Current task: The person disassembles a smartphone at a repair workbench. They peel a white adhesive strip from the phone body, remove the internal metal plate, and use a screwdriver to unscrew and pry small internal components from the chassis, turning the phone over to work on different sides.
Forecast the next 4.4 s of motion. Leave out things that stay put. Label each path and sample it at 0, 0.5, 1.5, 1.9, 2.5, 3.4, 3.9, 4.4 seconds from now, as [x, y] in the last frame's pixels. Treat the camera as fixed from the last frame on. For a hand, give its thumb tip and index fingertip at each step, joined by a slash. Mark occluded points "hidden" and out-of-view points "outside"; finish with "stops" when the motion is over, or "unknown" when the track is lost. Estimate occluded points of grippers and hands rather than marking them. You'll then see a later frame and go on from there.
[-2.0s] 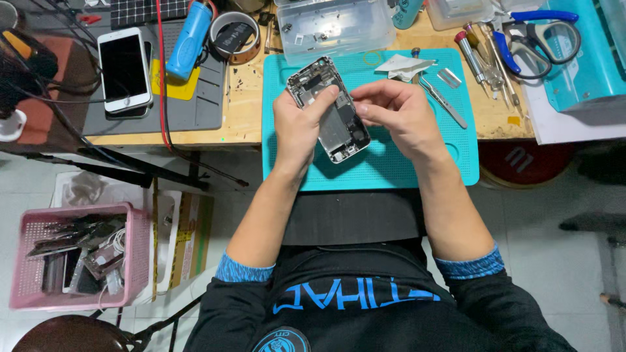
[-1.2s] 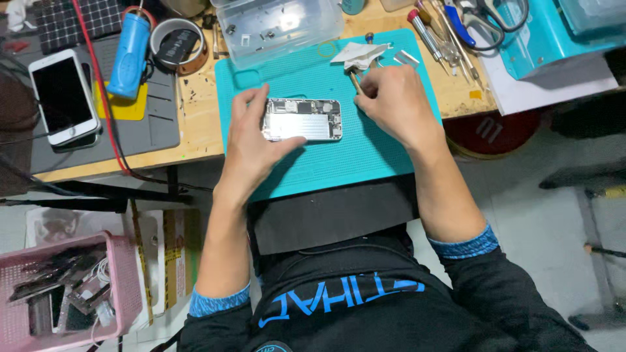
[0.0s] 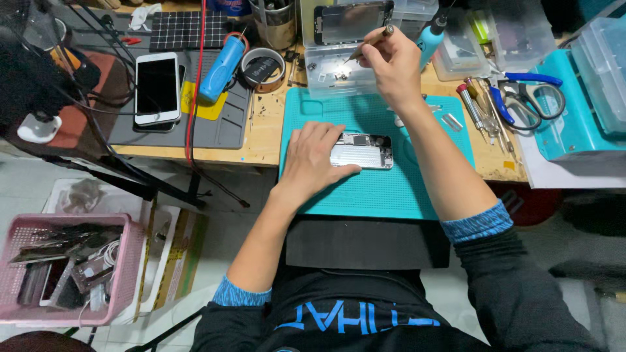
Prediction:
gold precision screwdriver: [370, 45] [369, 40] [409, 107] [410, 114] [416, 119] [414, 129] stops
left hand: [355, 171]/[342, 128] [355, 171]/[340, 129] [364, 136]/[359, 124] [363, 135]/[360, 130] [364, 135]/[358, 134] stops
right hand: [366, 44]/[366, 42] [365, 41]/[368, 40] [416, 106]/[412, 98] [413, 115]/[410, 106] [402, 126]/[460, 91] [397, 136]/[446, 106] stops

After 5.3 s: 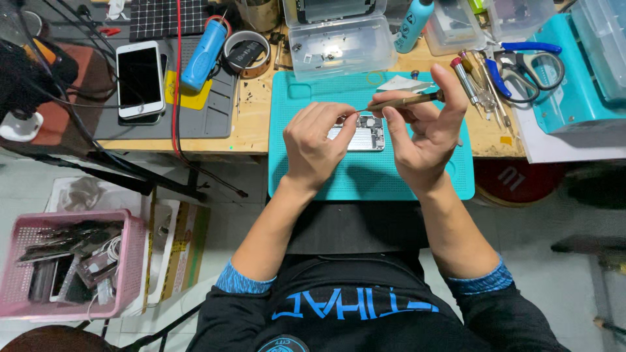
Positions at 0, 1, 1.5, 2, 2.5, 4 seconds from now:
gold precision screwdriver: [404, 102] [361, 92] [357, 95] [349, 93] stops
left hand: [355, 114]/[351, 113] [331, 139]/[340, 123] [331, 139]/[340, 124] [332, 137]/[337, 127] [337, 137]/[338, 129] [338, 132]/[336, 130]
right hand: [387, 111]/[434, 76] [358, 99]/[364, 55] [354, 106]/[357, 64] [343, 108]/[343, 63] [344, 101]/[337, 69] [343, 100]/[340, 60]

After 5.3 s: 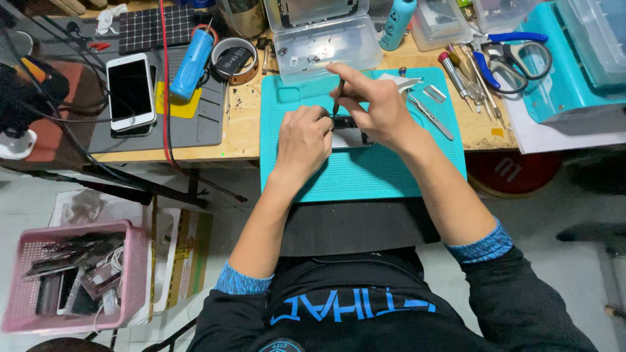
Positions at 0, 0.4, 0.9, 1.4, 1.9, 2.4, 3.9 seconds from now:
open smartphone chassis: [340, 132] [340, 133] [339, 134] [339, 134] [336, 135] [332, 115] [332, 131]
gold precision screwdriver: [338, 94] [337, 95] [336, 94] [362, 94] [357, 111] [371, 97] [372, 99]
left hand: [329, 130]/[329, 129] [329, 133]/[329, 129] [328, 133]/[329, 128] [326, 127]/[324, 112] [329, 128]/[324, 110] [321, 101]/[315, 87] [327, 100]/[323, 97]
right hand: [340, 101]/[331, 65] [336, 102]/[327, 70] [336, 104]/[328, 61] [354, 97]/[353, 89] [342, 124]/[343, 113] [344, 105]/[345, 100] [342, 109]/[346, 110]

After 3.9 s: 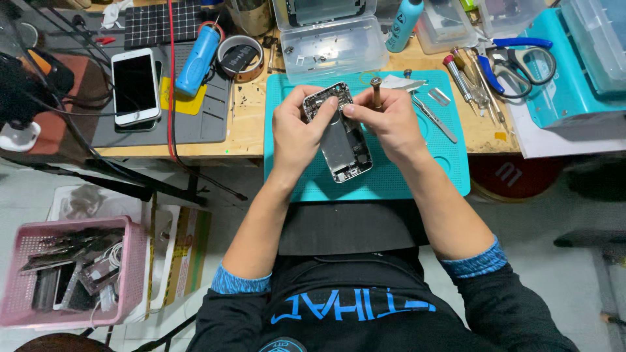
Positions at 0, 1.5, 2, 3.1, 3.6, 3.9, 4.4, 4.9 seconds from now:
open smartphone chassis: [337, 132] [318, 110] [322, 110] [331, 122] [342, 130] [348, 128] stops
gold precision screwdriver: [378, 101] [370, 104] [373, 103] [392, 103] [401, 68] [392, 52] [356, 30] [388, 40]
left hand: [333, 101]/[329, 98] [329, 106]/[327, 100] [334, 107]/[334, 101] [327, 142]/[290, 91] [334, 152]/[302, 109] [341, 150]/[308, 108] [343, 145]/[309, 107] [336, 143]/[311, 118]
right hand: [348, 110]/[351, 111] [343, 112]/[342, 110] [348, 111]/[346, 106] [415, 61]/[385, 93] [392, 64]/[390, 65] [381, 56]/[382, 46] [351, 34]/[353, 34] [387, 37]/[385, 37]

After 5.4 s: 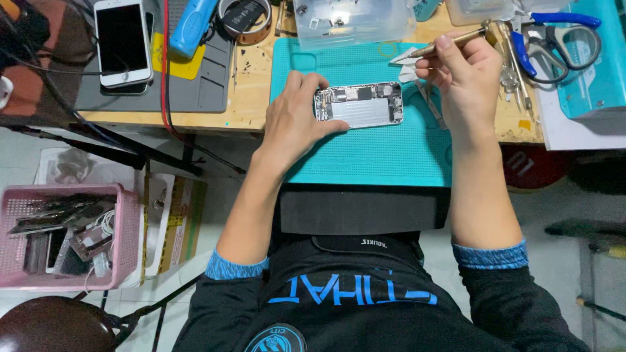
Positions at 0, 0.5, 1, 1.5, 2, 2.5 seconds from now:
gold precision screwdriver: [440, 47] [447, 49] [452, 48] [457, 57] [455, 61] [455, 62]
left hand: [345, 128]/[323, 87] [343, 129]/[325, 87] [345, 129]/[331, 86] [341, 125]/[355, 83] [342, 134]/[360, 83] [339, 127]/[361, 82]
right hand: [445, 37]/[437, 41] [460, 37]/[448, 44] [464, 39]/[451, 45] [468, 47]/[459, 53] [465, 54]/[455, 59] [466, 55]/[456, 58]

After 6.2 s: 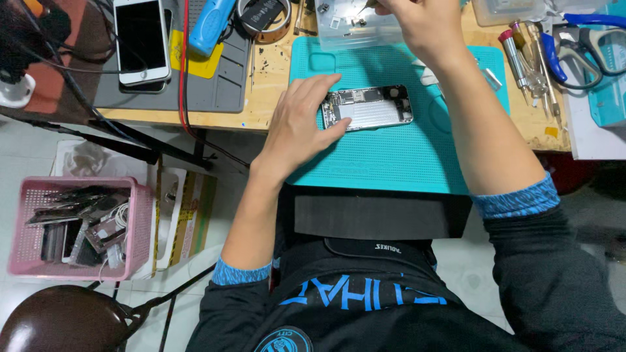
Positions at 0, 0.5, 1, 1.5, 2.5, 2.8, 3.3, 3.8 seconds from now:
gold precision screwdriver: [370, 5] [369, 8] [443, 43] [452, 59] [453, 63] [449, 64] [439, 65] [371, 92]
left hand: [346, 121]/[336, 74] [339, 91]/[332, 72] [381, 83]/[375, 70] [389, 94]/[383, 86] [387, 94]/[382, 89] [385, 96]/[382, 89] [365, 128]/[346, 67] [337, 130]/[338, 73]
right hand: outside outside [434, 53]/[445, 32] [444, 71]/[455, 50] [440, 74]/[454, 57] [439, 75]/[451, 60] [429, 75]/[441, 52] [363, 104]/[387, 49]

